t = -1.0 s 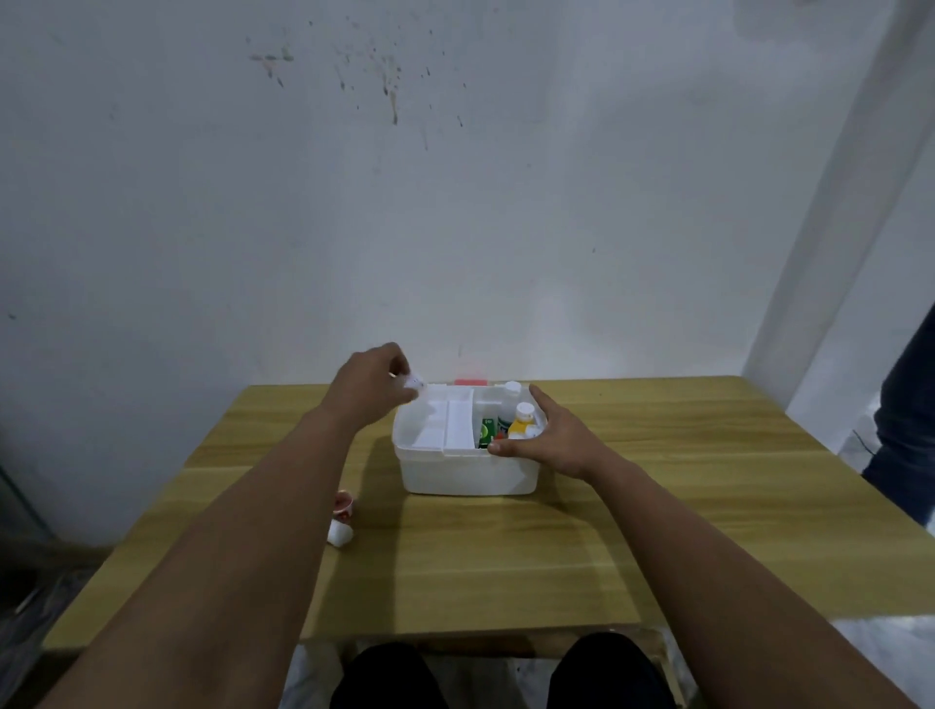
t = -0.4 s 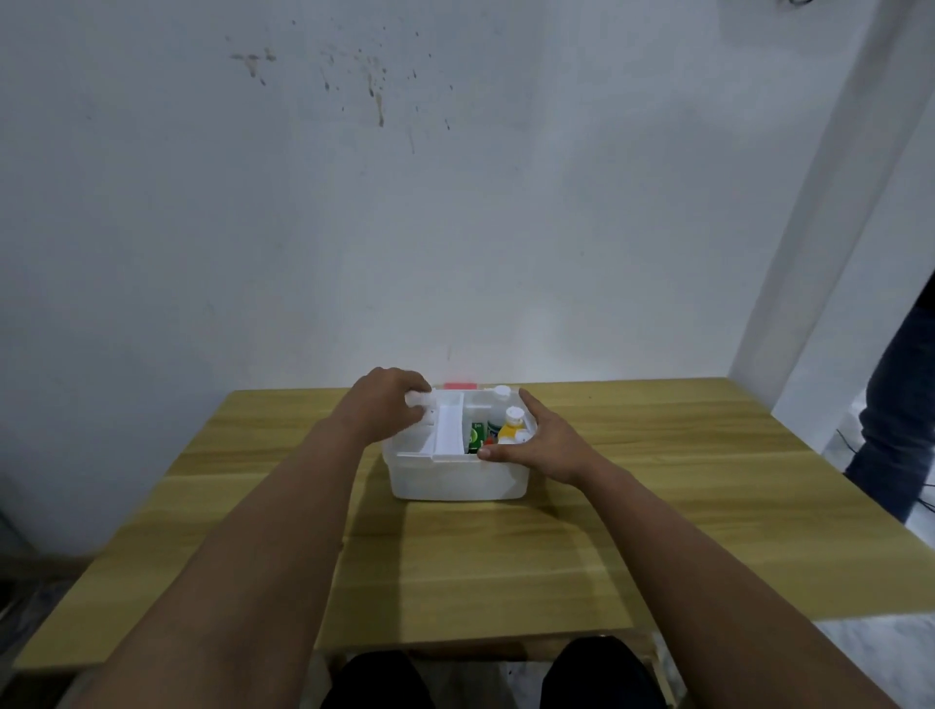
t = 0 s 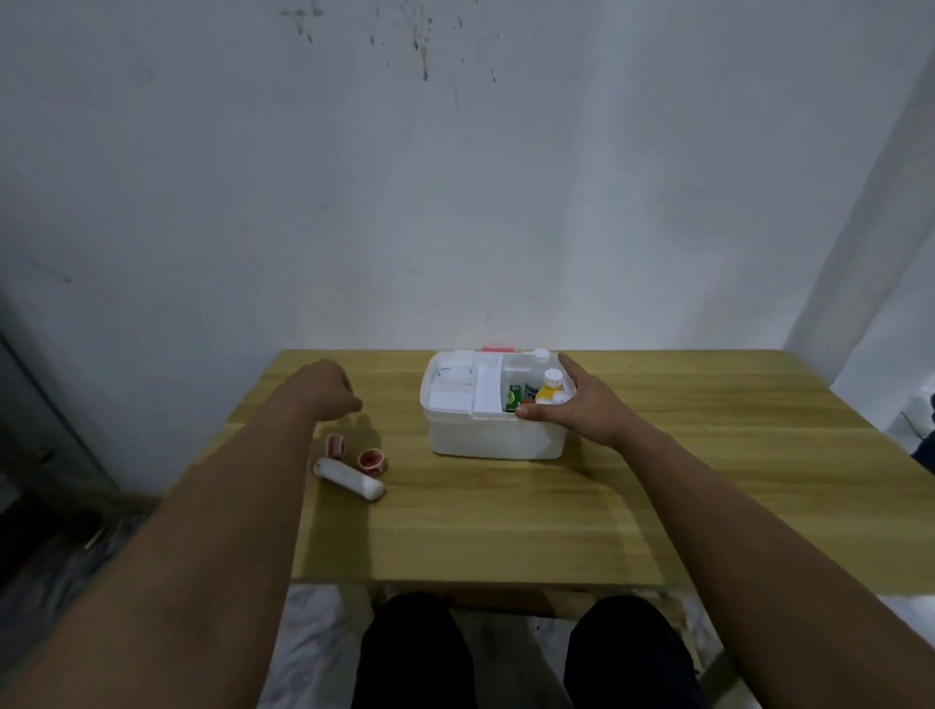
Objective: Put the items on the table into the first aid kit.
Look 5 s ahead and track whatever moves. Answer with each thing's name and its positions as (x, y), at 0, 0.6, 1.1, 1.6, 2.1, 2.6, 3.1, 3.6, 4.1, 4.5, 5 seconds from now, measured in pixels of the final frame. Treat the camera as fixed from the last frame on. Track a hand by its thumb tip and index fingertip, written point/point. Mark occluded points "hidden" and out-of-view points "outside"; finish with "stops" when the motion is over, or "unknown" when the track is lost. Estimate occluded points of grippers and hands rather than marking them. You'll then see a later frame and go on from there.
pair of red tape rolls: (356, 455) (367, 454) (371, 453) (402, 435) (431, 418) (457, 402) stops
long white bandage roll: (349, 478) (349, 478) (349, 478) (349, 478) (349, 478) (349, 478) (349, 478) (362, 482) (489, 362) (487, 384) (483, 389)
left hand: (357, 406)/(343, 405) (360, 439)/(347, 440) (384, 470)/(371, 439) (387, 427)/(374, 403) (469, 405)/(449, 377) (455, 394)/(441, 394) (377, 399)/(380, 401) (371, 471)/(347, 462) (497, 351)/(475, 330) (491, 360)/(474, 355) (439, 342)/(428, 357)
right hand: (517, 412)/(534, 362) (518, 411)/(536, 361) (517, 411)/(533, 361) (521, 411)/(542, 359) (520, 409)/(551, 354) (522, 412)/(542, 361) (517, 410)/(536, 364) (517, 410)/(534, 362) (516, 410)/(549, 360) (524, 428)/(545, 364) (545, 359)/(563, 352)

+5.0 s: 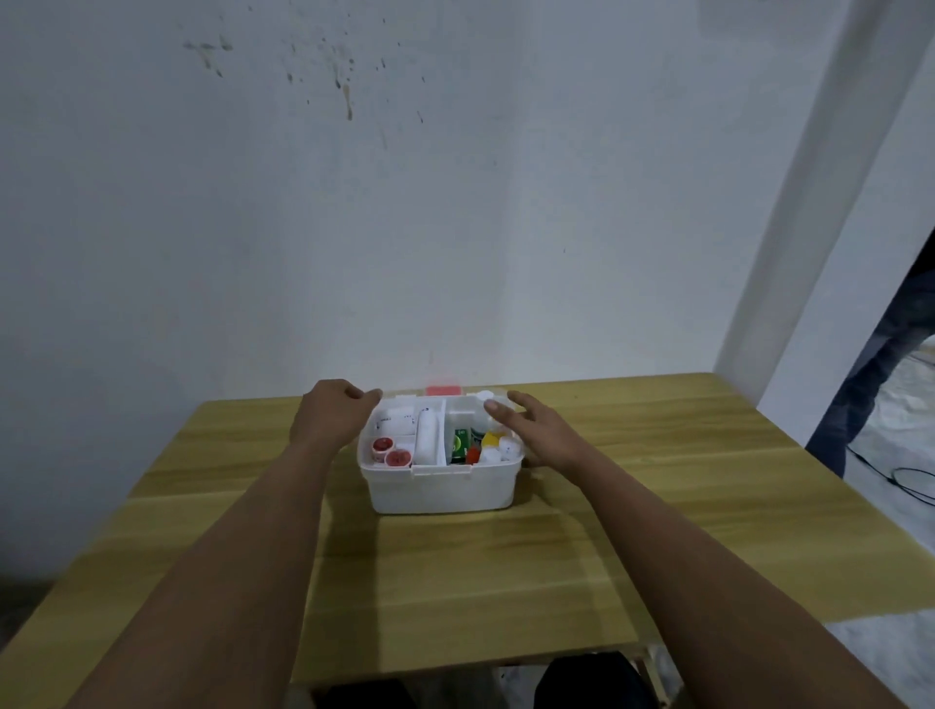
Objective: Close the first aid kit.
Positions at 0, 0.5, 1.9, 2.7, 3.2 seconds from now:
white first aid kit with clear lid: (441, 456) (446, 460) (442, 466) (454, 417) (458, 387)
left hand: (377, 390)/(366, 407) (384, 374)/(383, 416) (394, 426)/(371, 402) (414, 381)/(384, 376) (423, 354)/(406, 350)
right hand: (488, 405)/(508, 391) (481, 366)/(492, 393) (461, 429)/(500, 399) (457, 404)/(508, 373) (471, 385)/(508, 351)

